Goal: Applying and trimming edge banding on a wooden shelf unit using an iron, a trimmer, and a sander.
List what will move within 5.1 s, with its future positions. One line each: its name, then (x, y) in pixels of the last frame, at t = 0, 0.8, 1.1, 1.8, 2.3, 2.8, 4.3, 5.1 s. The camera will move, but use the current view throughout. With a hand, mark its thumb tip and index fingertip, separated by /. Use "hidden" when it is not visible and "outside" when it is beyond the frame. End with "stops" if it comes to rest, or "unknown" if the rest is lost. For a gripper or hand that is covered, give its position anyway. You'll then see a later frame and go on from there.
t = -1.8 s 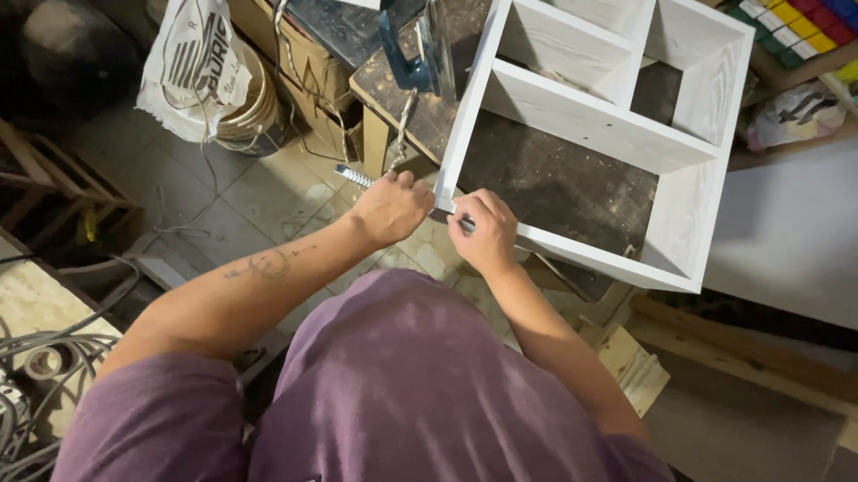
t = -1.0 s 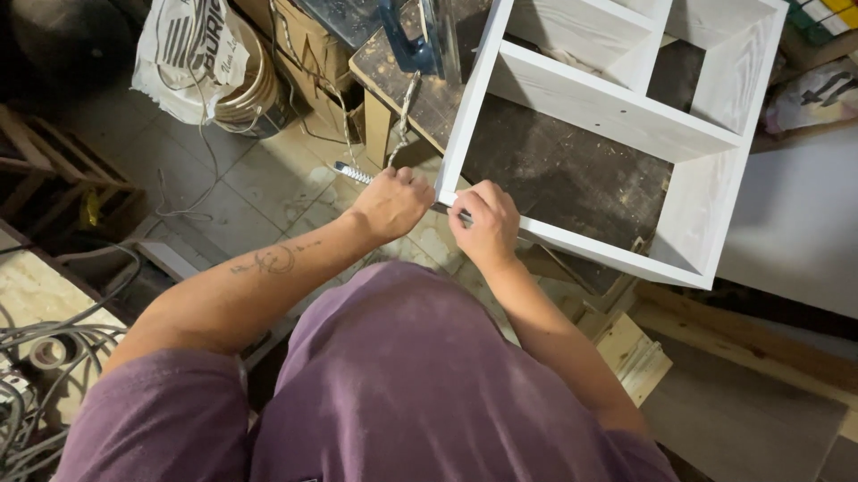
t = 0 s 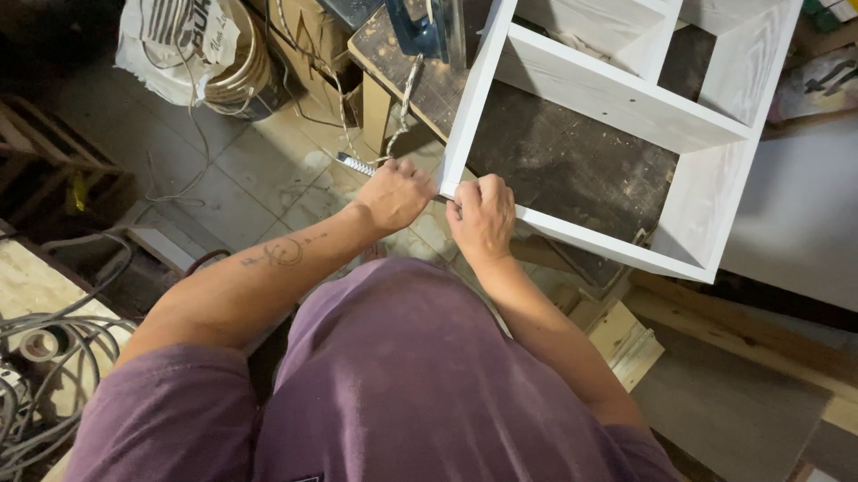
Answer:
white wooden shelf unit: (623, 99) (619, 95) (615, 94) (615, 90) (612, 90) (612, 92) (610, 100) (607, 88)
grey and black utility knife: (395, 181) (390, 192) (367, 201) (397, 185) (395, 183) (397, 186) (386, 222) (355, 204)
left hand: (422, 197)/(419, 195) (416, 205)/(415, 204) (397, 209)/(395, 207) (421, 196)/(417, 196) (422, 196)/(418, 195) (420, 199)/(419, 198) (414, 215)/(398, 211) (363, 195)/(360, 189)
right hand: (457, 201)/(463, 205) (440, 196)/(465, 207) (436, 194)/(463, 204) (447, 202)/(464, 204) stops

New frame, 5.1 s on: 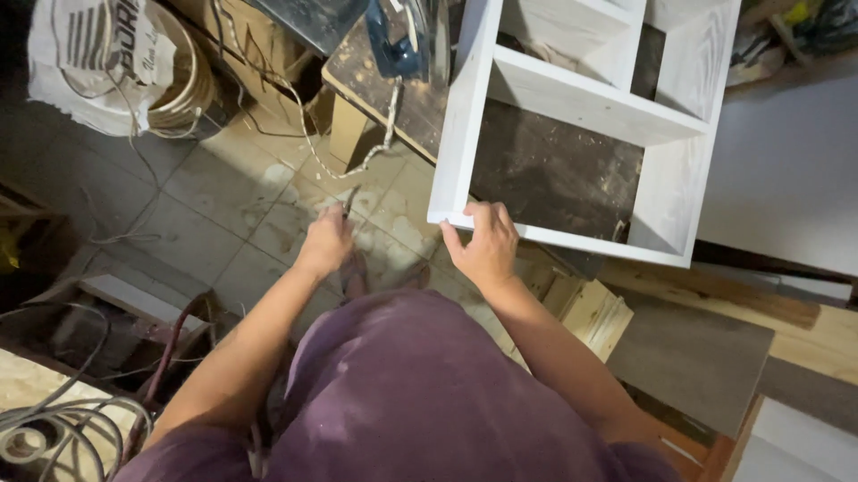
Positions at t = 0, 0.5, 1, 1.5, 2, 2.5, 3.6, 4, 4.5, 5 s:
white wooden shelf unit: (594, 102) (598, 95) (593, 93) (587, 84) (584, 86) (598, 97) (616, 110) stops
grey and black utility knife: (339, 225) (324, 73) (339, 61) (356, 47) (353, 40) stops
blue clothes iron: (405, 37) (405, 37) (405, 37) (405, 37) (409, 35) (388, 131) (423, 227) stops
left hand: (351, 218)/(345, 211) (335, 31)/(331, 17) unknown
right hand: (444, 223)/(467, 215) (468, 228)/(476, 221) (451, 242)/(477, 228) (452, 234)/(477, 223) (446, 230)/(471, 217) (500, 236)/(513, 215) (504, 238)/(523, 232) stops

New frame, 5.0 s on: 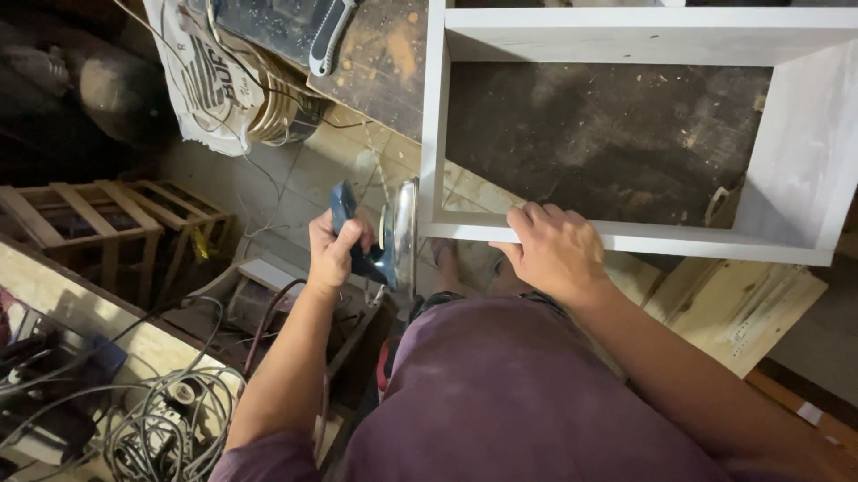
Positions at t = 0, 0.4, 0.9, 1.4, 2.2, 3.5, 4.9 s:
white wooden shelf unit: (646, 40) (618, 34) (571, 55) (557, 47) (556, 47) (549, 51) (557, 36)
blue clothes iron: (382, 238) (392, 247) (400, 246) (417, 248) (415, 256) (416, 253) (341, 156)
left hand: (362, 216)/(367, 239) (369, 223)/(367, 248) (383, 216)/(378, 246) (400, 219)/(397, 245) (396, 231)/(401, 249) (400, 227)/(405, 245) (323, 157)/(319, 177)
right hand: (492, 238)/(523, 230) (493, 240)/(525, 232) (504, 245)/(534, 224) (510, 239)/(540, 220) (511, 236)/(542, 221) (507, 238)/(540, 221) (454, 244)/(482, 218)

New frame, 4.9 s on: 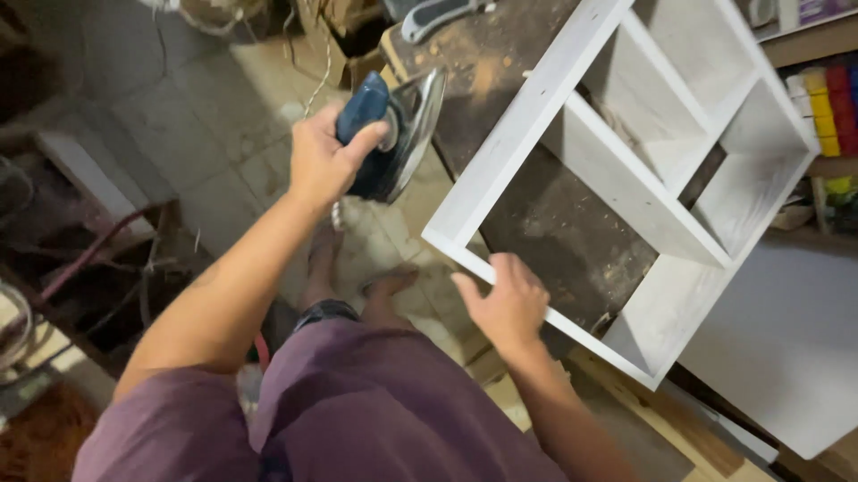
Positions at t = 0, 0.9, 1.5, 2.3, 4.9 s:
white wooden shelf unit: (641, 177) (622, 149) (643, 177) (619, 181) (654, 175)
blue clothes iron: (393, 134) (444, 85) (479, 51) stops
right hand: (450, 276)/(487, 265) (451, 256)/(476, 271) (446, 265)/(468, 265) (675, 269)/(677, 281) (659, 297)/(642, 303)

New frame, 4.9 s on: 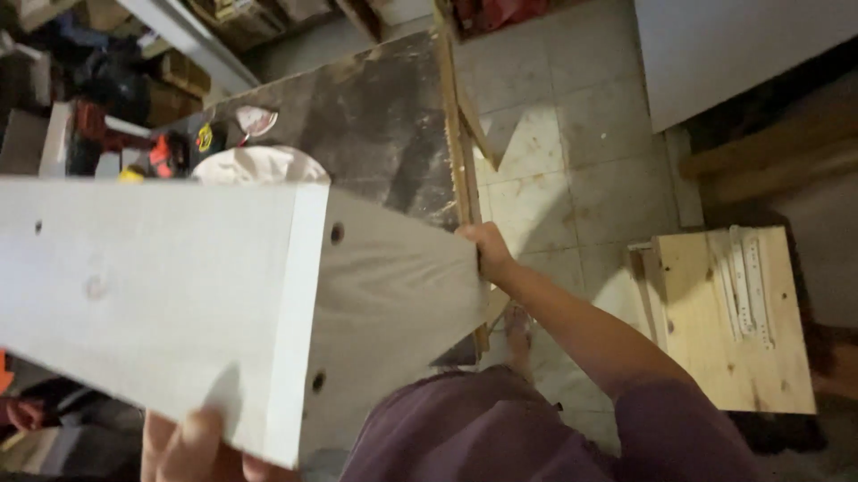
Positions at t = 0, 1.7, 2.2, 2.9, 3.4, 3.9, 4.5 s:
white wooden shelf unit: (255, 295) hidden hidden (148, 372) (207, 312) (209, 300) (259, 284)
short white edge banding strip: hidden (315, 229) (523, 153) outside outside (227, 475) (226, 465)
right hand: (458, 231)/(464, 247) (341, 233)/(339, 235) (602, 182)/(560, 126) outside (140, 388)/(55, 235) (68, 340)/outside (159, 361)/(26, 276)

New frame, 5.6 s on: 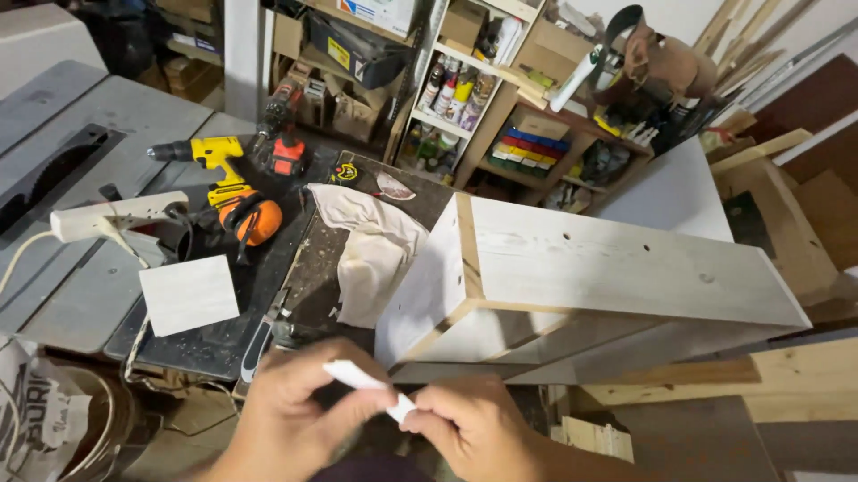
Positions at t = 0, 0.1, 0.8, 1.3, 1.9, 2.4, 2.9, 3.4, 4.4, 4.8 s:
short white edge banding strip: (371, 388) (382, 342) (464, 262) (469, 255) (468, 258) (465, 259) (470, 261) stops
left hand: (397, 397)/(390, 391) (396, 345)/(388, 334) (461, 233)/(458, 198) (469, 212)/(459, 193) (470, 201)/(463, 196) (460, 199)/(459, 200) (476, 208)/(468, 211) (468, 302)/(480, 263) (439, 263)/(481, 258) (437, 244)/(481, 257)
right hand: (403, 412)/(418, 421) (424, 417)/(423, 421) (485, 304)/(479, 289) (482, 298)/(479, 303) (478, 298)/(479, 308) (474, 300)/(480, 310) (472, 297)/(479, 311) (487, 309)/(504, 309) (484, 302)/(493, 302) (481, 306)/(489, 316)

